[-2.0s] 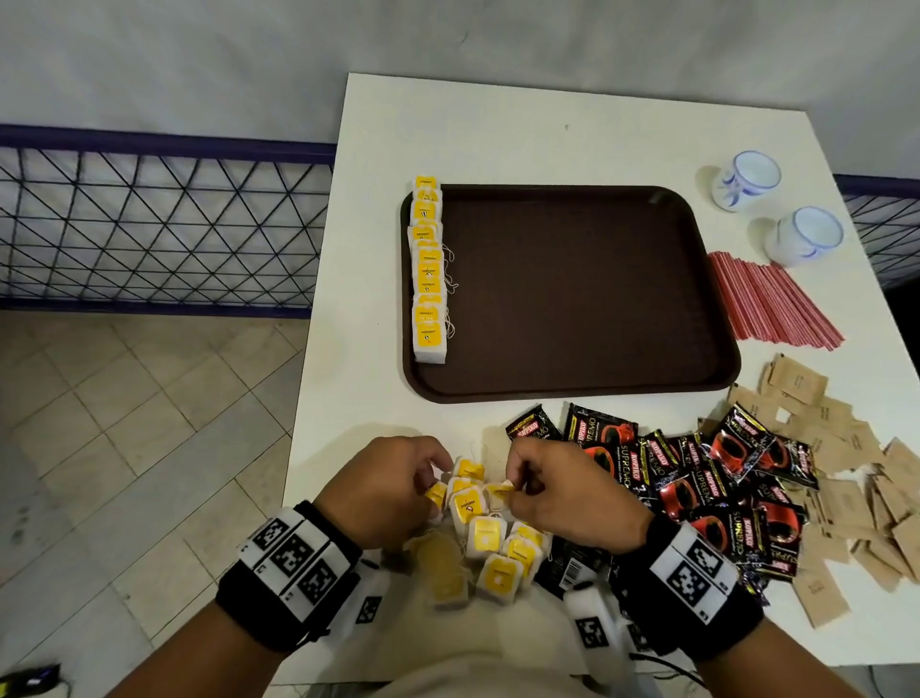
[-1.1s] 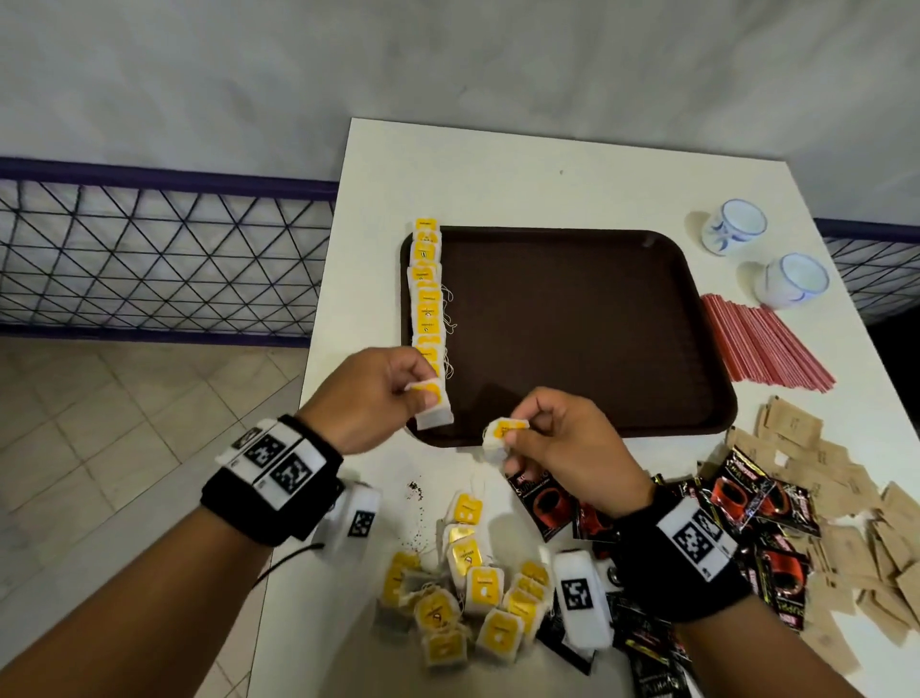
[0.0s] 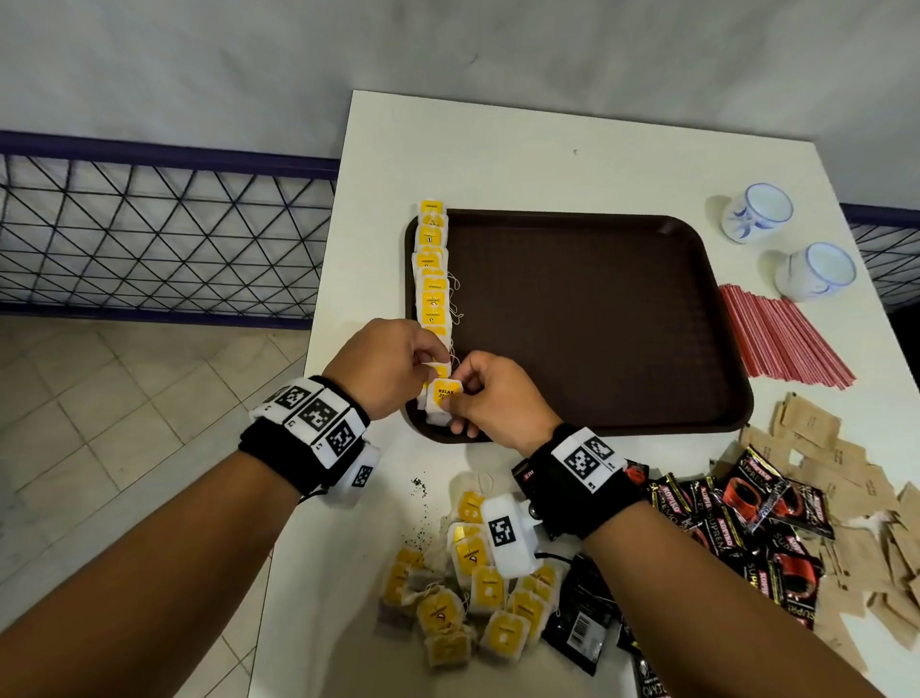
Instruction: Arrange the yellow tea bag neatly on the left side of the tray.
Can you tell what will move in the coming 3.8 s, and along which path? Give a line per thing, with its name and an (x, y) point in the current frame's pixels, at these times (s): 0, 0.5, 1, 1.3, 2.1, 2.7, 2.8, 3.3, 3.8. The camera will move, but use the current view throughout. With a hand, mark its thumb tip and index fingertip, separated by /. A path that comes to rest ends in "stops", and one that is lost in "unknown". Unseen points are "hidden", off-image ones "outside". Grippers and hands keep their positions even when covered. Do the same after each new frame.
yellow tea bag: (470, 556) (470, 556) (470, 556) (470, 556) (481, 553) (492, 521) (494, 514) (503, 471) (516, 505)
yellow tea bag: (469, 504) (469, 504) (469, 504) (469, 504) (485, 516) (521, 472) (518, 466) (535, 446) (536, 453)
left hand: (433, 369)/(447, 356) (428, 368)/(439, 359) (436, 389)/(434, 382) (478, 537)/(462, 511) (473, 557)/(486, 541) (486, 514)/(498, 505) (488, 499)/(497, 495) (500, 452)/(512, 442) (520, 505)/(527, 481)
right hand: (444, 398)/(452, 391) (452, 392)/(451, 384) (450, 402)/(474, 378) (505, 535)/(503, 512) (505, 521)/(487, 509) (526, 478)/(531, 477) (535, 473)/(537, 471) (530, 450)/(539, 444) (537, 449)/(540, 448)

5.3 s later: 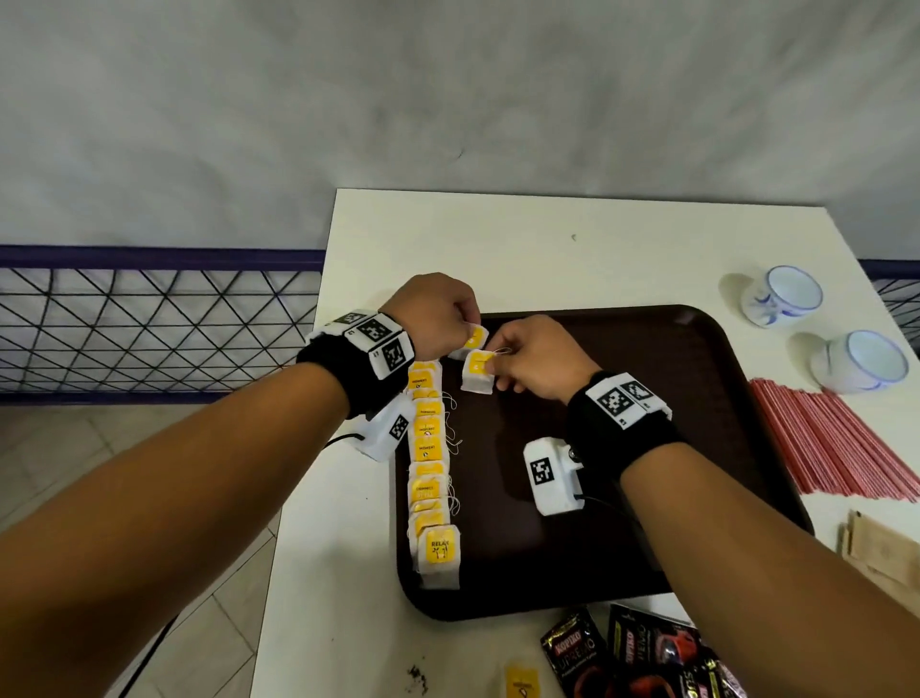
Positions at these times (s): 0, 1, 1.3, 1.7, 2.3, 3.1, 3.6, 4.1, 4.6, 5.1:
yellow tea bag: (470, 340) (455, 309) stops
yellow tea bag: (479, 371) (457, 337) (455, 332) (455, 335) (455, 335) (455, 335) (455, 335) (455, 335) hidden hidden
yellow tea bag: hidden hidden hidden hidden hidden outside outside (486, 508) (463, 375) (457, 342)
yellow tea bag: (522, 684) (522, 684) (522, 684) (522, 684) (522, 684) outside (554, 650) (544, 502) (487, 400) (462, 374)
left hand: (468, 323)/(476, 324) (446, 291)/(460, 293) (443, 290)/(455, 291) (435, 290)/(435, 286) outside/(465, 678) outside outside (495, 510)/(503, 491) (457, 353)/(474, 355) (448, 322)/(463, 326)
right hand: (489, 364)/(488, 365) (472, 334)/(470, 328) (468, 331)/(467, 327) (481, 338)/(481, 334) outside outside (576, 664)/(561, 676) (562, 506)/(558, 509) (500, 395)/(499, 392) (474, 371)/(475, 367)

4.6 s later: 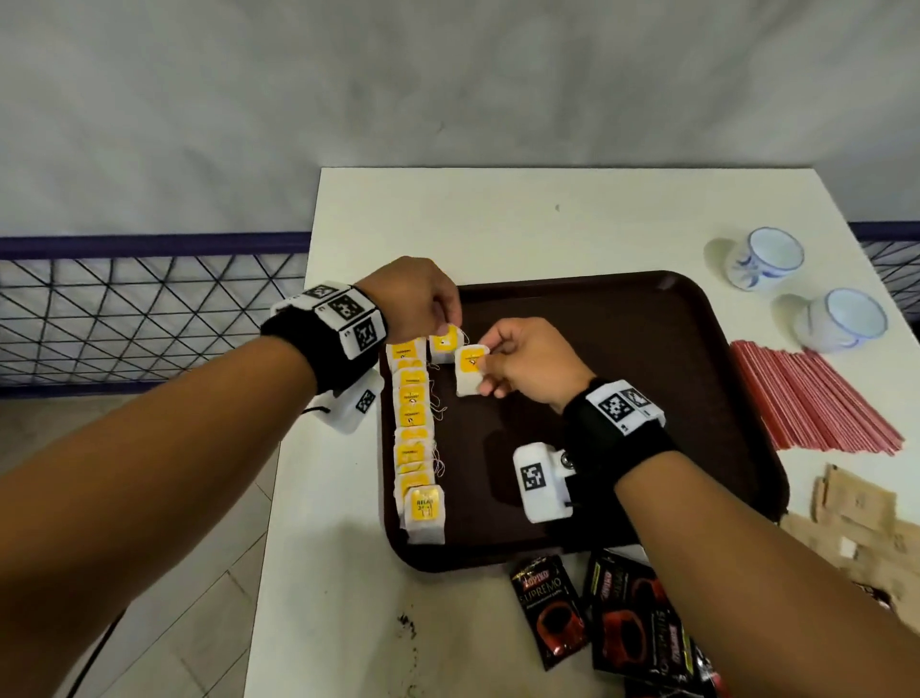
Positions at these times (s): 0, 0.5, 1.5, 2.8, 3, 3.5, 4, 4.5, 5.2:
yellow tea bag: (446, 344) (440, 313) (436, 311) hidden hidden hidden hidden hidden hidden
yellow tea bag: (471, 368) (447, 345) (441, 334) (441, 334) (441, 334) (441, 334) (441, 334) hidden hidden
yellow tea bag: hidden hidden hidden outside outside outside (468, 426) (455, 361) (446, 335)
yellow tea bag: hidden hidden hidden outside outside outside (536, 488) (471, 385) (444, 359)
left hand: (439, 323)/(456, 324) (430, 294)/(446, 298) (421, 289)/(432, 294) outside outside outside/(498, 685) (462, 403)/(468, 401) (450, 345)/(458, 344) (439, 320)/(443, 318)
right hand: (483, 362)/(481, 359) (458, 342)/(459, 337) (464, 331)/(477, 323) outside outside outside (550, 475)/(553, 474) (481, 379)/(481, 372) (456, 356)/(459, 347)

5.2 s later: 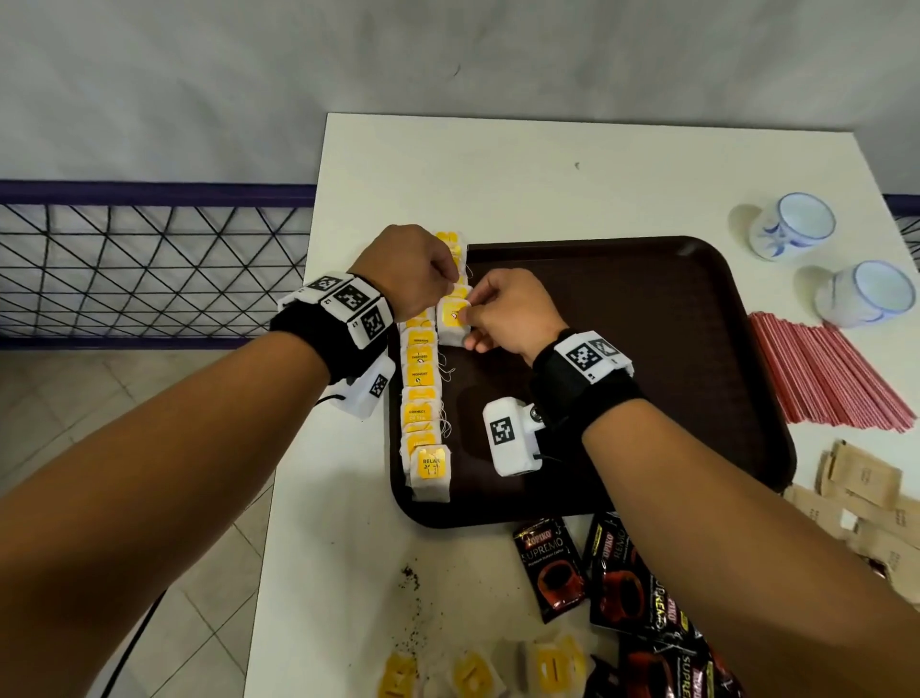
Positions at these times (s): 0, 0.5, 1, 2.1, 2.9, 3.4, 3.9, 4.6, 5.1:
yellow tea bag: (476, 675) (476, 675) (476, 675) (494, 681) (476, 461) (463, 349) (454, 324) (452, 318) hidden
yellow tea bag: (545, 668) (545, 668) (545, 668) (571, 651) (580, 530) (495, 385) (465, 356) (454, 349) (452, 341)
left hand: (450, 279)/(454, 277) (458, 382)/(451, 382) (501, 653)/(495, 614) (490, 692)/(504, 678) (481, 460)/(492, 466) (458, 336)/(472, 332) (450, 302)/(462, 303) (447, 301)/(448, 301) (397, 316)/(401, 316)
right hand: (466, 317)/(470, 308) (525, 398)/(537, 395) (572, 653)/(585, 635) (569, 661)/(571, 660) (578, 517)/(575, 524) (505, 383)/(502, 378) (470, 355)/(475, 348) (462, 329)/(475, 326) (487, 297)/(484, 290)

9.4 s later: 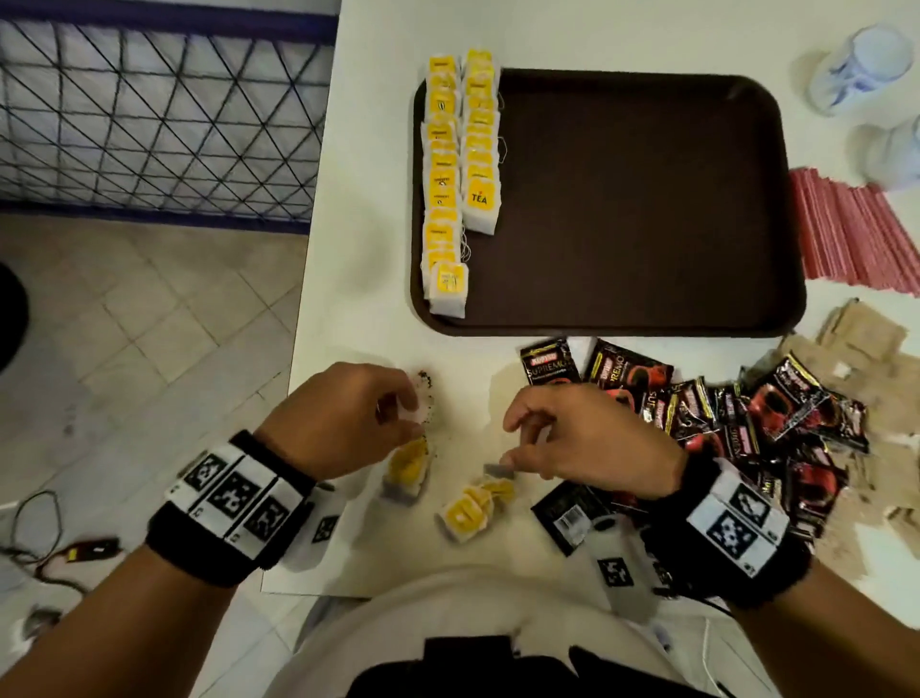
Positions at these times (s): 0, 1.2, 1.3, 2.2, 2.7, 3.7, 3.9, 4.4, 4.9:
yellow tea bag: (407, 468) (495, 444) (493, 439) (493, 233) (485, 208) (482, 198) stops
yellow tea bag: (497, 486) (598, 416) (604, 404) (534, 267) (494, 240) (481, 232) stops
left hand: (424, 431)/(417, 410) (510, 458)/(508, 449) (509, 451)/(507, 440) (488, 208)/(501, 215) (480, 179)/(492, 183) (510, 359)/(507, 335) (521, 448)/(521, 384) (512, 439)/(531, 390) (519, 447)/(526, 409)
right hand: (498, 462)/(506, 433) (605, 421)/(603, 424) (609, 405)/(610, 414) (541, 266)/(539, 261) (503, 242)/(502, 238) (569, 351)/(581, 346) (571, 429)/(586, 418) (551, 444)/(568, 438) (549, 425)/(569, 427)

